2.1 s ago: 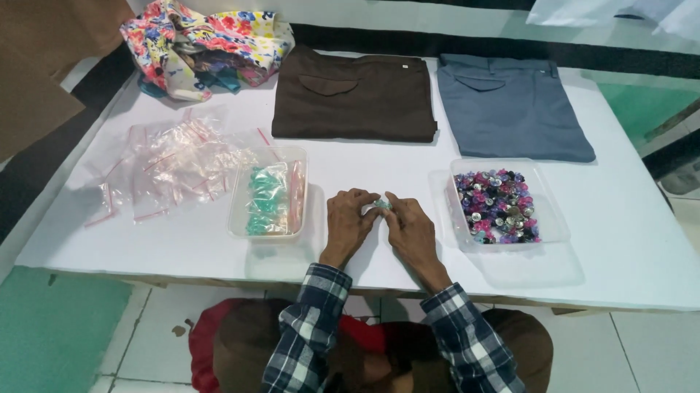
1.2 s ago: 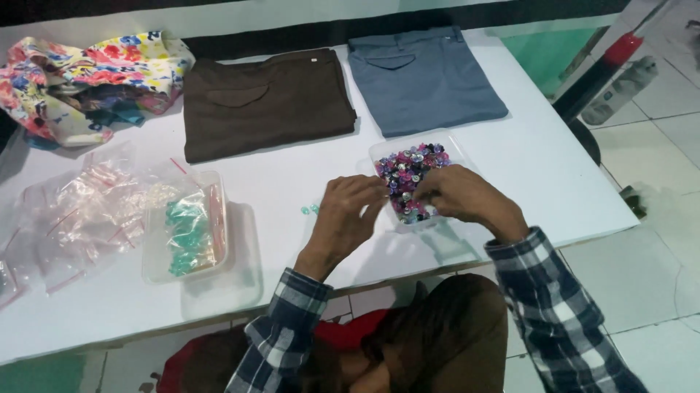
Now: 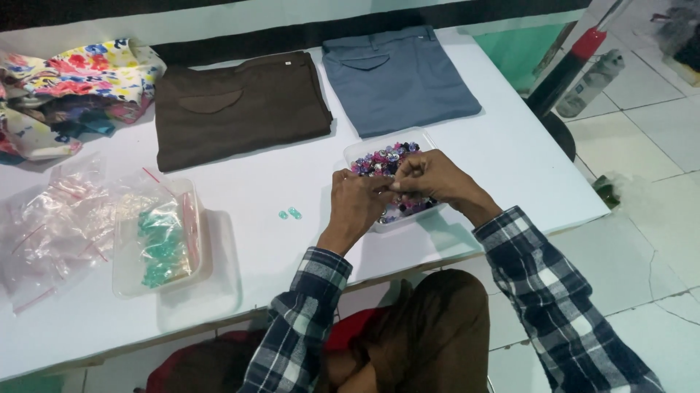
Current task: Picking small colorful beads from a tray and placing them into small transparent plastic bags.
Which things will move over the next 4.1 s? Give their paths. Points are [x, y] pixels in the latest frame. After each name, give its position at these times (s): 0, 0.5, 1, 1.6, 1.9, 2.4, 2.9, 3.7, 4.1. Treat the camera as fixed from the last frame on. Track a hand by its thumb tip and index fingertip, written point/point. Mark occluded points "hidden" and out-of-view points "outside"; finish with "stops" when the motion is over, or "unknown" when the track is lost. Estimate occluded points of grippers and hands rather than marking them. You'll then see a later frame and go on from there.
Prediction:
left hand: [394, 195]/[392, 184] [388, 194]/[394, 186] [387, 195]/[392, 189] [387, 193]/[392, 182] [380, 187]/[381, 175] [286, 233]/[284, 226] [285, 221]/[280, 213] [381, 211]/[387, 208] [382, 213]/[391, 212]
right hand: [393, 187]/[393, 181] [409, 197]/[401, 194] [414, 203]/[409, 196] [400, 193]/[396, 180] [386, 182]/[379, 171] [303, 228]/[302, 219] [298, 225]/[298, 208] [390, 161]/[420, 205] [418, 201]/[432, 203]

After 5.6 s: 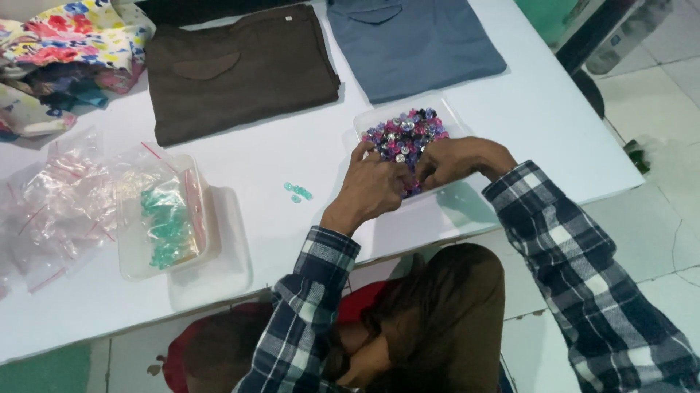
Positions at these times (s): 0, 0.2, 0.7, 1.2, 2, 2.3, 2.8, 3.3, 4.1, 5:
left hand: [396, 187]/[407, 184] [397, 186]/[406, 172] [416, 180]/[407, 157] [415, 172]/[413, 163] [405, 167]/[409, 157] [401, 163]/[407, 154] [391, 160]/[397, 147] [395, 161]/[397, 151] [407, 163]/[400, 157] [301, 216]/[291, 201]
right hand: [424, 189]/[418, 189] [424, 185]/[409, 188] [414, 155]/[406, 147] [421, 153]/[407, 146] [447, 174]/[439, 168] [434, 145]/[427, 144] [416, 180]/[418, 191] [432, 170]/[424, 167] [410, 149]/[407, 132] [314, 218]/[308, 198]

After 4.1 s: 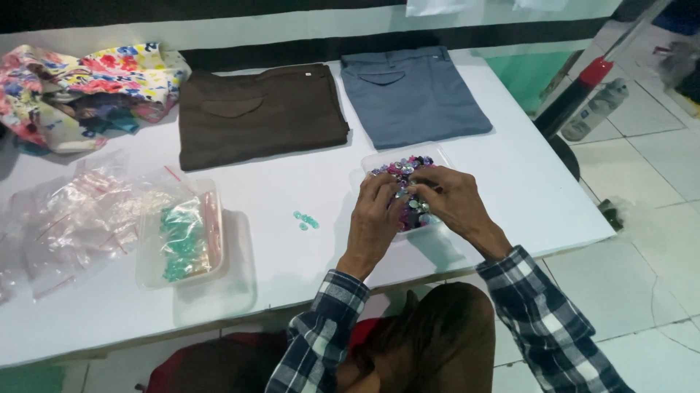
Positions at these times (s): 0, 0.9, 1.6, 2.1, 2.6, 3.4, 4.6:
left hand: [407, 198]/[401, 192] [307, 241]/[299, 227] [387, 227]/[397, 211] [394, 220]/[401, 211] [395, 219]/[403, 214] [394, 197]/[398, 199] [304, 237]/[307, 230]
right hand: [410, 186]/[408, 172] [320, 243]/[316, 224] [393, 189]/[408, 242] [421, 183]/[435, 229] [428, 152]/[424, 188] [443, 167]/[434, 162] [324, 235]/[316, 230]

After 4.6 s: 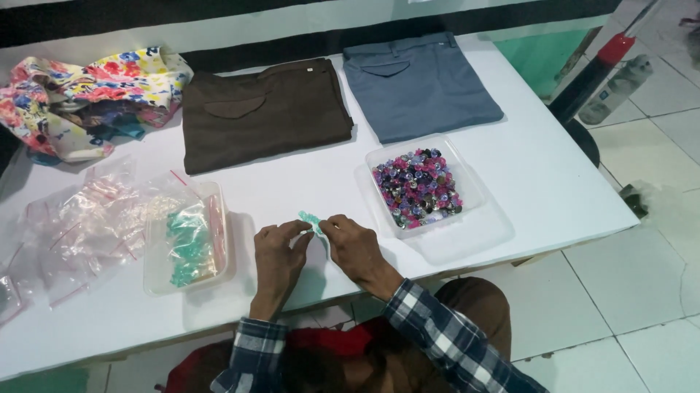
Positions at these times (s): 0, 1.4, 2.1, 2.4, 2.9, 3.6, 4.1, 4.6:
left hand: [308, 234]/[311, 227] [403, 213]/[410, 210] [411, 206]/[413, 208] [406, 200]/[410, 195] [399, 196]/[413, 193] [405, 201]/[419, 192] [408, 202]/[419, 197] [420, 207]/[426, 190]
right hand: [328, 232]/[320, 227] [438, 195]/[432, 197] [450, 205]/[442, 196] [452, 206]/[443, 208] [445, 208]/[437, 208] [443, 219]/[430, 220] [423, 225]/[414, 229] [428, 204]/[421, 203]

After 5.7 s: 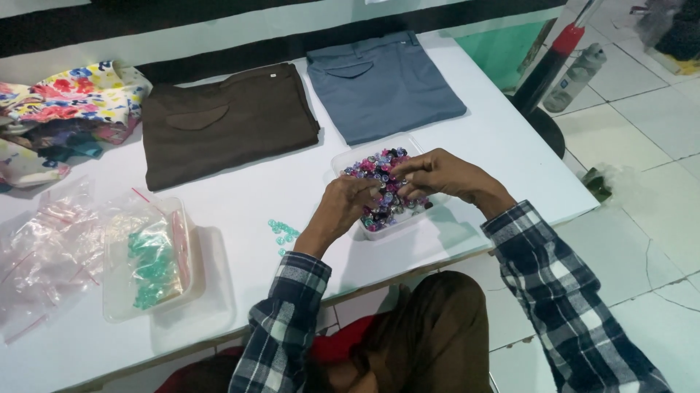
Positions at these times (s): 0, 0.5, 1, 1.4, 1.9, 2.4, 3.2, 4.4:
left hand: [377, 192]/[385, 184] [370, 186]/[380, 176] [364, 185]/[369, 172] [364, 184]/[363, 173] [353, 177]/[358, 169] [350, 175]/[358, 168] [353, 179]/[360, 170] [361, 181]/[366, 171]
right hand: [408, 180]/[391, 170] [404, 204]/[400, 210] [407, 181]/[377, 177] [401, 189]/[396, 194] [362, 178]/[367, 197] [384, 209]/[377, 209] [381, 215]/[373, 219] [403, 190]/[376, 169]

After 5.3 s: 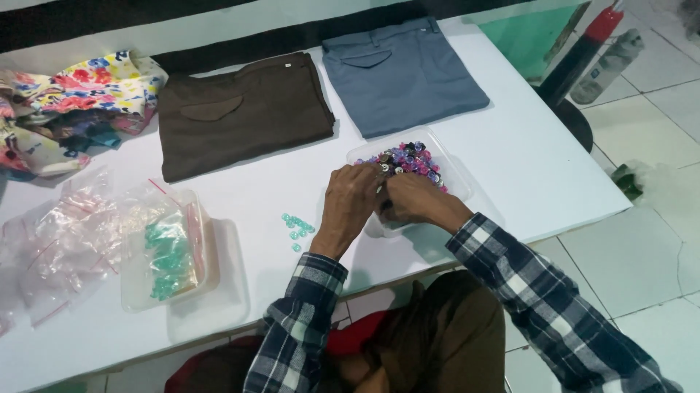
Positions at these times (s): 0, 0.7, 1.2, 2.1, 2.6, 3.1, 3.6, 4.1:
left hand: [380, 178]/[383, 173] [376, 179]/[379, 169] [381, 181]/[380, 171] [297, 252]/[292, 237] [308, 250]/[276, 213] [301, 254]/[294, 220] [302, 259]/[277, 220] [295, 254]/[281, 224]
right hand: [390, 215]/[392, 206] [398, 185]/[388, 179] [384, 191]/[377, 169] [316, 243]/[304, 240] [307, 243]/[300, 212] [304, 242]/[300, 225] [305, 250]/[301, 220] [303, 247]/[296, 222]

